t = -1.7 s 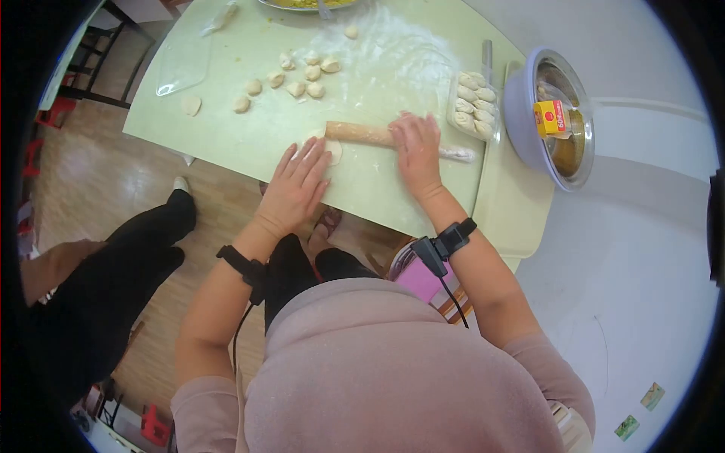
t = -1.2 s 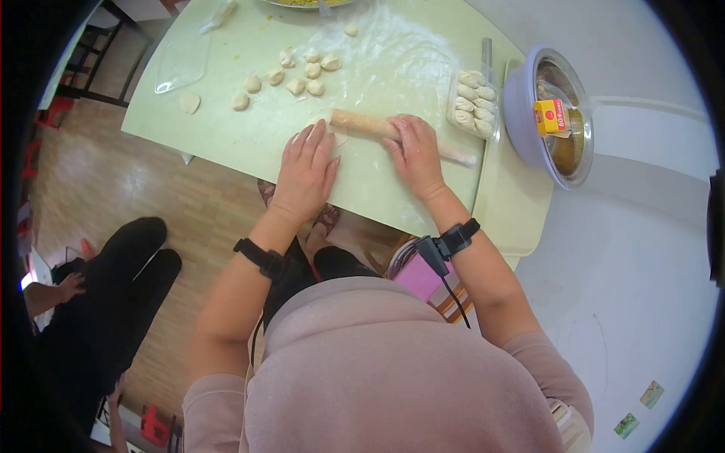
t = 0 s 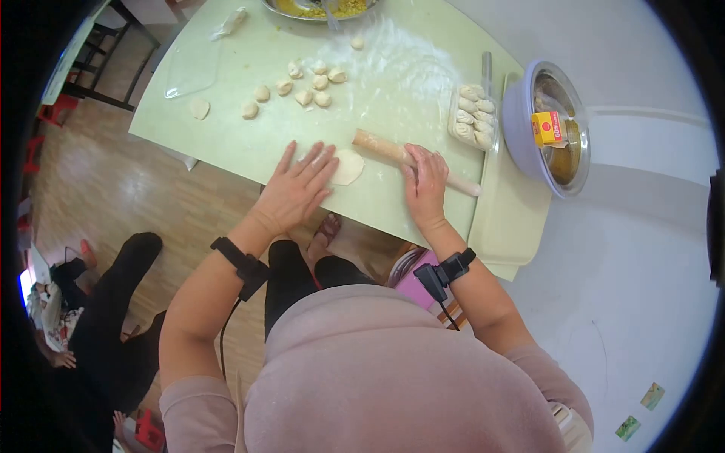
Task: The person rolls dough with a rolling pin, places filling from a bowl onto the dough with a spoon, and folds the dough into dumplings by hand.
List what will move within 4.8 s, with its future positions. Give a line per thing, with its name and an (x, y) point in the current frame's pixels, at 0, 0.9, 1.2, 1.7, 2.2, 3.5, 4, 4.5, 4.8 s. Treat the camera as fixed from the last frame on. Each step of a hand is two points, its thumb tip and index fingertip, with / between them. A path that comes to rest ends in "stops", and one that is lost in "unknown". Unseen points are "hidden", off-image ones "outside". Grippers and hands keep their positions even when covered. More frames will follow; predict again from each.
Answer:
wooden rolling pin: (417, 162) (396, 173) (394, 170) (389, 191) (425, 154) (428, 161) stops
round dough wrapper: (344, 166) (323, 155) (324, 157) (324, 160) (321, 158) (341, 141) (269, 68) (227, 41) (262, 40)
metal spoon: (331, 19) (331, 19) (331, 19) (331, 19) (331, 19) (331, 19) (331, 19) (331, 8) outside
left hand: (324, 189)/(335, 159) (322, 194)/(315, 158) unknown
right hand: (406, 168)/(408, 147) (373, 193)/(382, 157) (370, 188)/(380, 152) (379, 200)/(371, 178) (373, 152)/(372, 132) (355, 126)/(357, 118) (283, 48)/(288, 45) (341, 20)/(336, 7) outside

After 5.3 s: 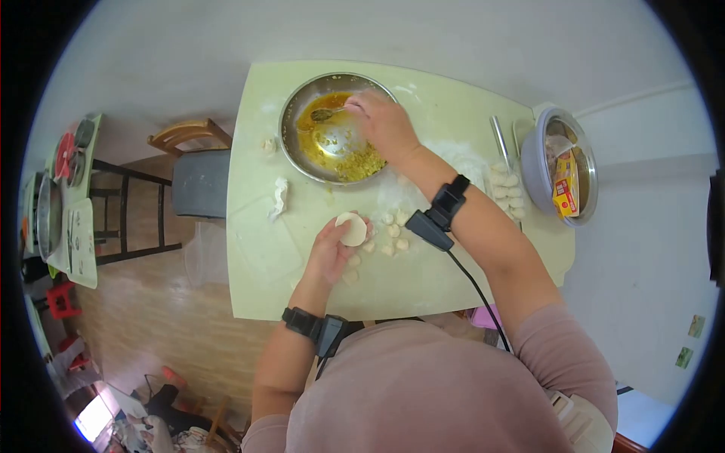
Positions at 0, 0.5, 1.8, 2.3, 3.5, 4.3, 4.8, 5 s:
round dough wrapper: (351, 229) (350, 209) (350, 197) (338, 198) (361, 150) (335, 158) (343, 157) (341, 156)
metal spoon: (339, 110) (392, 166) (370, 167) (364, 165) (403, 152) (400, 144) (375, 155) (374, 157)
left hand: (346, 223)/(355, 214) (339, 202)/(350, 196) (336, 188)/(349, 181) (324, 190)/(336, 183) (346, 140)/(349, 134) (319, 144)/(331, 142) (326, 143)/(338, 136) (345, 150)/(339, 141)
right hand: (350, 107)/(350, 103) (413, 183)/(413, 177) (408, 159)/(396, 163) (405, 154)/(393, 161) (431, 163)/(424, 158) (439, 156)/(426, 154) (417, 176)/(405, 169) (415, 179)/(403, 173)

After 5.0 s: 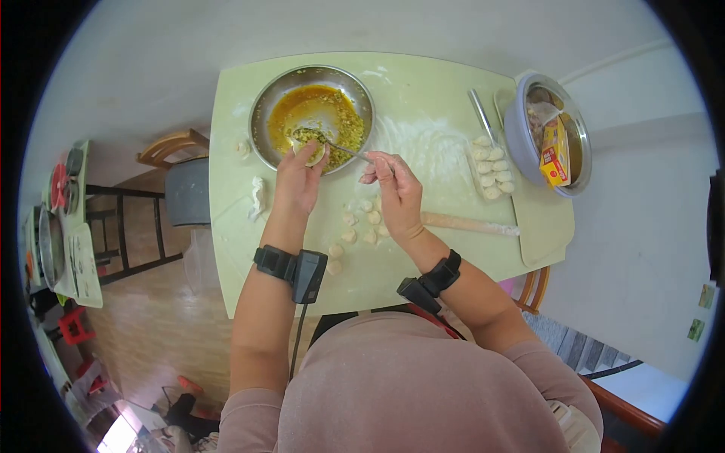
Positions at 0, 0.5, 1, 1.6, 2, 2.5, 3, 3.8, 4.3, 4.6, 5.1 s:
round dough wrapper: (308, 148) (304, 152) (302, 165) (301, 170) (298, 174) (291, 188) (290, 198) (290, 196) (287, 197) (289, 177) (285, 147)
metal spoon: (334, 145) (352, 132) (329, 136) stops
left hand: (310, 142)/(306, 133) (306, 148)/(306, 138) (289, 154)/(305, 149) (287, 158)/(308, 155) (283, 164)/(300, 159) (282, 176)/(299, 171) (288, 190)/(304, 186) (289, 191)/(302, 183) (279, 186)/(297, 177) (274, 167)/(298, 161) (288, 145)/(293, 130)
right hand: (380, 162)/(369, 157) (402, 148)/(385, 144) (369, 188)/(364, 174) (336, 128)/(339, 122) (318, 186)/(317, 173) (309, 205)/(307, 198) (302, 207)/(300, 201) (303, 207)/(300, 199) (302, 197)/(297, 190) (298, 174)/(300, 169) (312, 133)/(309, 121)

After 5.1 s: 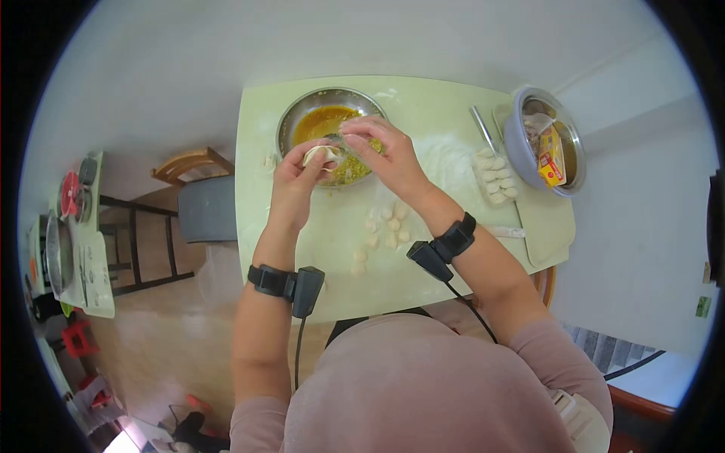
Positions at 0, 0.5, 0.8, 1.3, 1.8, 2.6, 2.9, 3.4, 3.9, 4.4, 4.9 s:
round dough wrapper: (321, 156) (343, 158) (366, 181) (424, 214) (440, 227) (446, 244) (450, 238) (460, 228) (466, 231) (473, 238) (472, 234)
left hand: (325, 154)/(327, 143) (338, 155)/(344, 146) (361, 180)/(364, 169) (424, 217)/(418, 201) (446, 233)/(436, 209) (451, 244)/(441, 227) (457, 239)/(448, 222) (471, 236)/(458, 213) (463, 244)/(459, 227) (468, 250)/(468, 233) (471, 244)/(469, 232)
right hand: (350, 143)/(346, 133) (375, 162)/(376, 154) (387, 189)/(388, 181) (440, 222)/(440, 210) (458, 229)/(455, 219) (465, 243)/(458, 235) (466, 237)/(460, 228) (471, 226)/(464, 218) (479, 225)/(475, 220) (487, 237)/(485, 231) (485, 232)/(482, 227)

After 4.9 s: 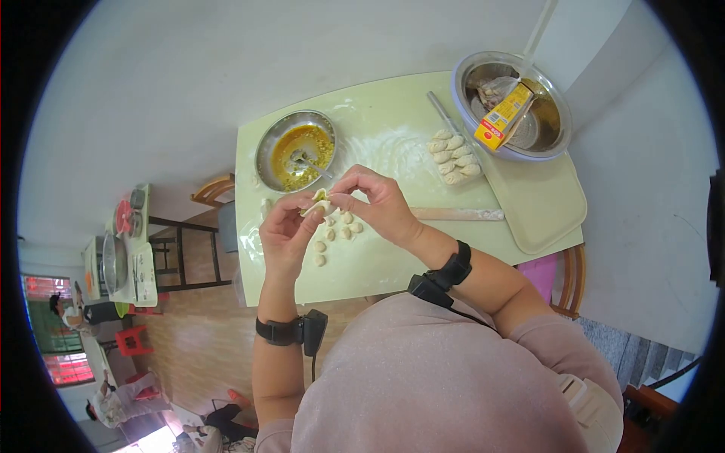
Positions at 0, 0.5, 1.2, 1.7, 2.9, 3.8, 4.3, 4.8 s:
round dough wrapper: (317, 204) (312, 206) (320, 204) (321, 207) (309, 211) (305, 222) (297, 231) (288, 231)
left hand: (319, 214)/(312, 202) (316, 217)/(308, 205) (317, 216)/(310, 200) (318, 217)/(316, 207) (313, 228)/(301, 208) (308, 230)/(301, 221) (294, 240)/(292, 229) (288, 242)/(278, 226)
right hand: (336, 202)/(333, 197) (330, 207)/(327, 197) (336, 201)/(333, 193) (334, 208)/(332, 199) (324, 208)/(321, 200) (318, 231)/(317, 223) (307, 232)/(310, 225) (298, 233)/(294, 224)

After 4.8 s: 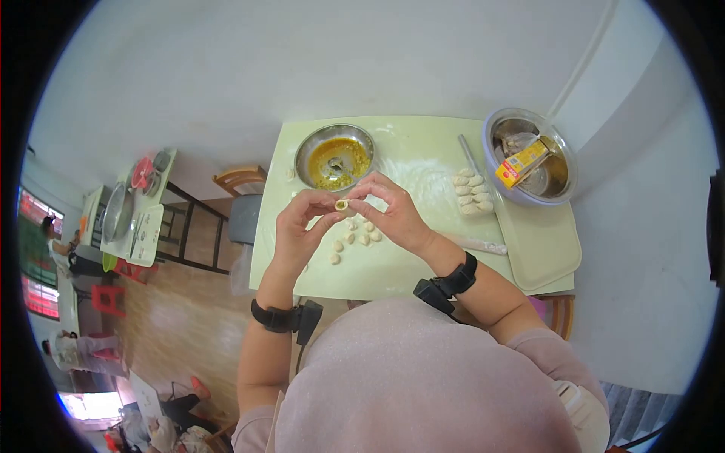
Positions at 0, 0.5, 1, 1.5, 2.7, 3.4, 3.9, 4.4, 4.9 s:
round dough wrapper: (342, 206) (336, 201) (338, 204) (337, 212) (338, 211) (327, 196) (347, 197) (358, 201) (355, 198)
left hand: (338, 216)/(335, 199) (334, 209)/(333, 197) (333, 214)/(334, 201) (331, 216)/(333, 208) (329, 210)/(327, 200) (327, 200)/(329, 191) (332, 192)/(338, 189) (345, 194)/(346, 189) (348, 190)/(359, 190)
right hand: (352, 208)/(349, 201) (348, 204)/(347, 196) (347, 208)/(348, 202) (345, 214)/(344, 207) (341, 206)/(340, 203) (335, 196)/(334, 192) (342, 205)/(345, 190) (356, 208)/(357, 195) (359, 205)/(364, 192)

